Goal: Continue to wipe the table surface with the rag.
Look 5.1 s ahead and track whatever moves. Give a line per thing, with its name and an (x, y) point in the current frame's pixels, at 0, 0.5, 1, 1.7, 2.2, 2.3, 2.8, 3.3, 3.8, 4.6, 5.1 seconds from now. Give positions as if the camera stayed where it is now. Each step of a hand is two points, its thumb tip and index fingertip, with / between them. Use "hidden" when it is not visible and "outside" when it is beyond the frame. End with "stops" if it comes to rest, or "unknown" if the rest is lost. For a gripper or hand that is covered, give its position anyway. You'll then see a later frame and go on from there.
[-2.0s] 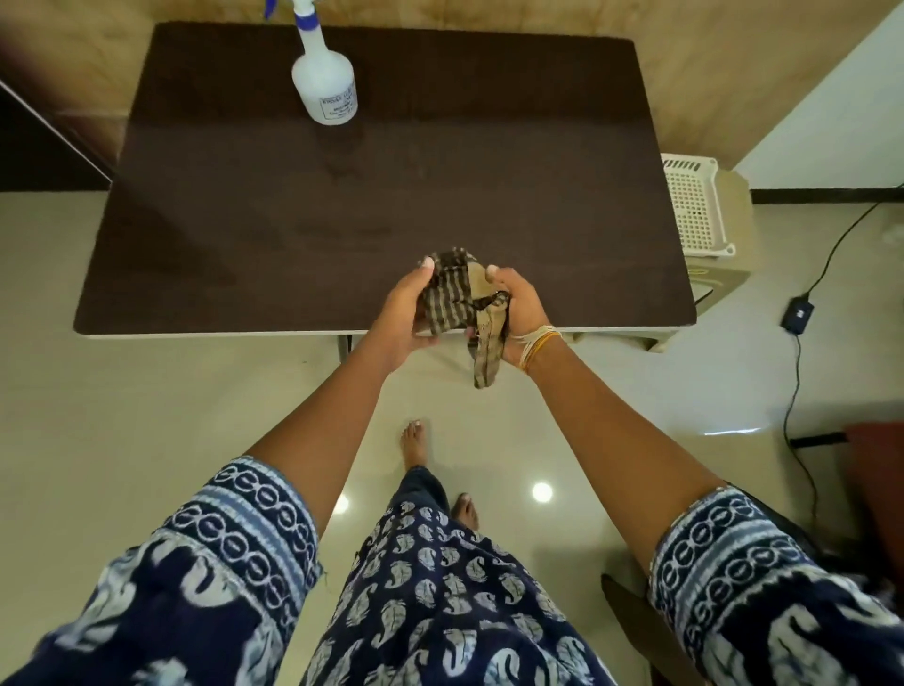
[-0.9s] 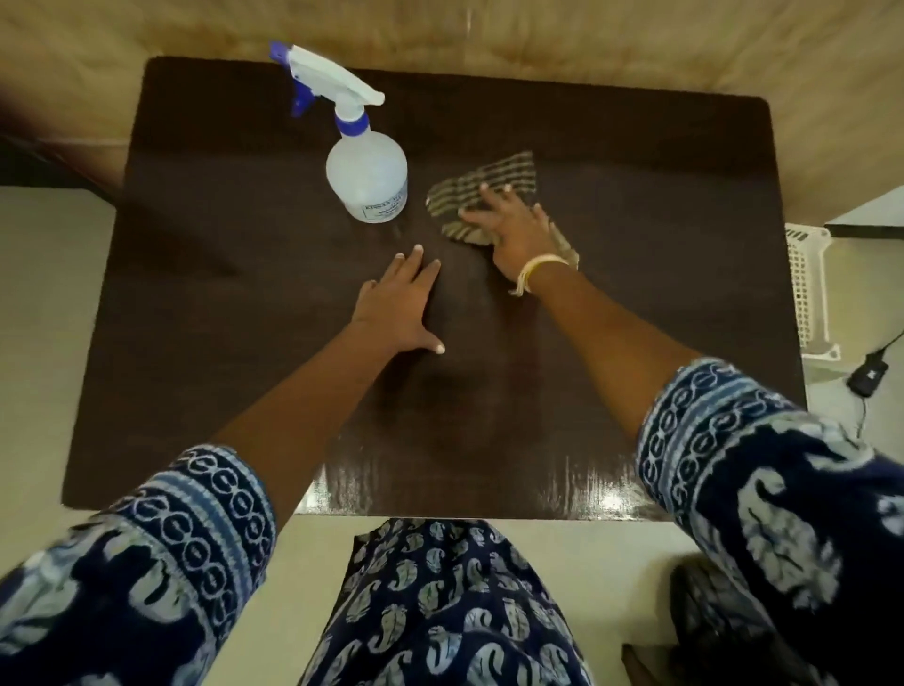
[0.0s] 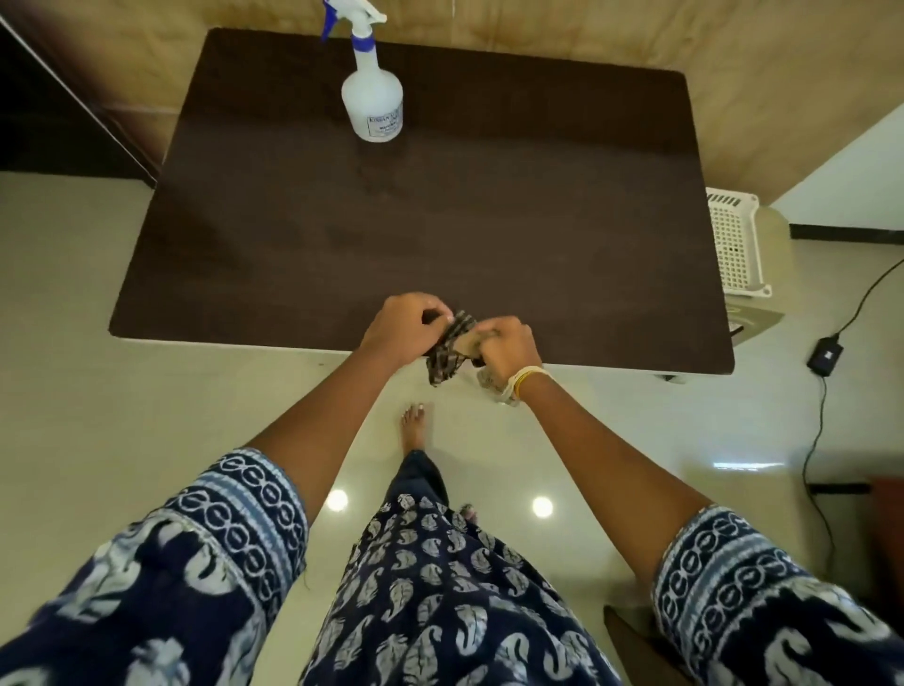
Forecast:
brown checked rag: (458, 348) (507, 268) (507, 107) (552, 65) (434, 51) (461, 56) (511, 56) (612, 66) (517, 54) (388, 60) (275, 59)
left hand: (450, 315)/(451, 316) (497, 241)/(490, 252) (491, 75)/(483, 76) (480, 103)/(438, 62) (479, 105)/(437, 62) (478, 105)/(436, 63) (479, 104)/(437, 63) (476, 109)/(437, 58) (477, 99)/(466, 72) (303, 89)/(260, 63) (298, 98)/(228, 56)
right hand: (494, 344)/(468, 335) (529, 251)/(500, 244) (521, 84)/(521, 83) (543, 64)/(556, 58) (438, 53)/(443, 55) (460, 56)/(464, 54) (505, 54)/(514, 55) (608, 65)/(620, 68) (503, 55)/(511, 49) (372, 52)/(377, 40) (247, 44)/(244, 29)

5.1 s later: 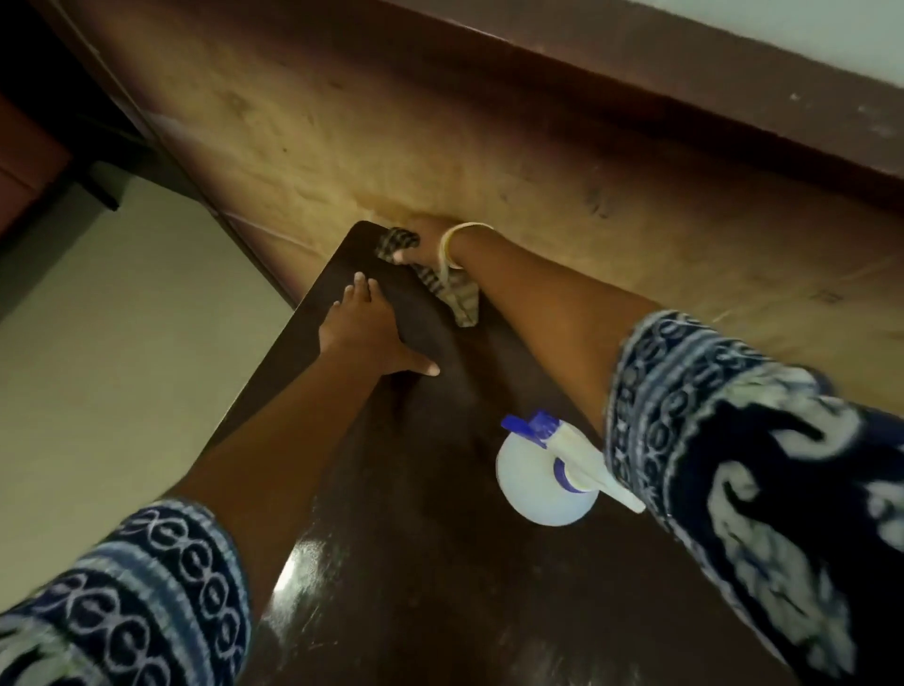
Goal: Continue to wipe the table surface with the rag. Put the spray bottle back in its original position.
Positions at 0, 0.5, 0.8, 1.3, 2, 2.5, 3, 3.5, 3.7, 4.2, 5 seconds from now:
brown checked rag: (428, 272) (543, 322) (662, 377) (620, 539) outside outside outside outside outside outside outside
white spray bottle with blue trigger: (554, 472) (554, 472) (554, 472) (554, 472) (554, 472) (554, 472) (554, 472) (554, 472) (554, 472) (554, 472) (613, 549)
left hand: (435, 372)/(367, 274) (438, 368)/(381, 285) (440, 393)/(438, 350) (396, 579)/(402, 522) outside outside outside outside outside (463, 659)/(453, 607) (577, 529)/(562, 509)
right hand: (398, 256)/(404, 222) (535, 314)/(537, 279) (636, 412)/(647, 374) (562, 574)/(595, 530) outside outside outside outside outside (532, 674)/(548, 648) (623, 545)/(631, 513)

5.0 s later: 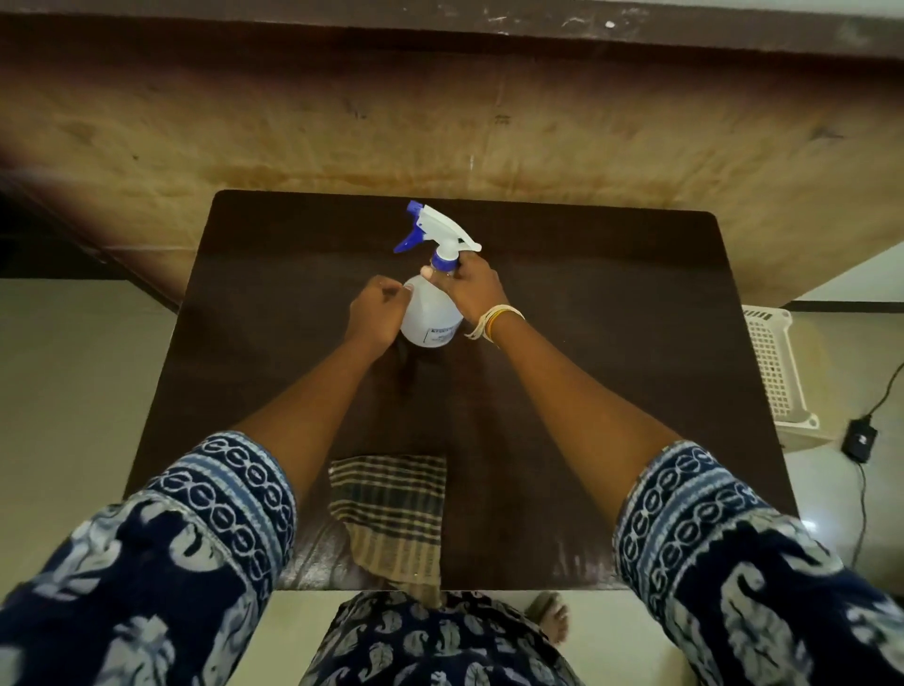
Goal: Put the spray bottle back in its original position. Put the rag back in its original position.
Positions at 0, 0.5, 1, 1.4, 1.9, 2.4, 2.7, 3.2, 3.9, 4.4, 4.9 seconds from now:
white spray bottle with blue trigger: (435, 294) (723, 384) (877, 386) (837, 331) (775, 323) stops
left hand: (406, 287)/(402, 289) (701, 383)/(707, 381) (827, 387)/(828, 381) (816, 342)/(813, 334) (768, 343)/(754, 334) (784, 343)/(769, 332) (815, 350)/(806, 336) (878, 446)/(869, 427) (744, 561)/(741, 528) (486, 545)/(484, 510) (433, 545)/(391, 503)
right hand: (423, 273)/(432, 266) (745, 353)/(754, 355) (901, 356)/(901, 351) (854, 313)/(850, 309) (785, 320)/(785, 312) (811, 338)/(808, 331) (811, 362)/(812, 365) (867, 456)/(853, 444) (800, 532)/(781, 516) (563, 561)/(555, 559) (487, 548)/(479, 529)

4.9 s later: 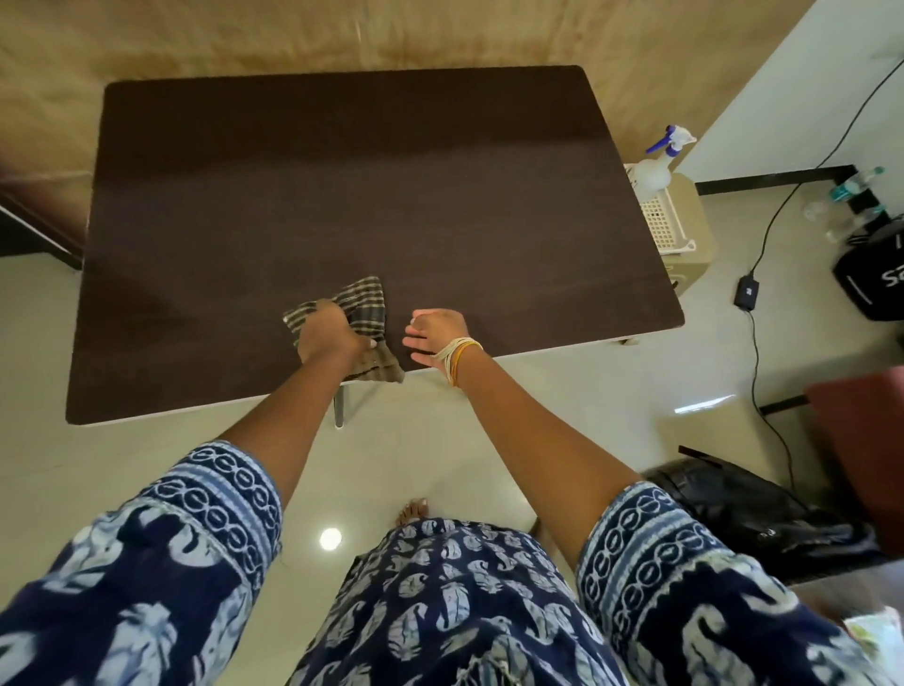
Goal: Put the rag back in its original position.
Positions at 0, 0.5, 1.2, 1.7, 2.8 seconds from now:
brown checked rag: (349, 324) (489, 337) (693, 312) (758, 272) (669, 232)
left hand: (376, 339)/(333, 314) (480, 324)/(466, 303) (744, 274)/(733, 290) (800, 217)/(787, 235) (667, 202)/(650, 206)
right hand: (420, 326)/(413, 320) (483, 318)/(480, 314) (754, 300)/(713, 292) (821, 267)/(800, 281) (707, 210)/(704, 207)

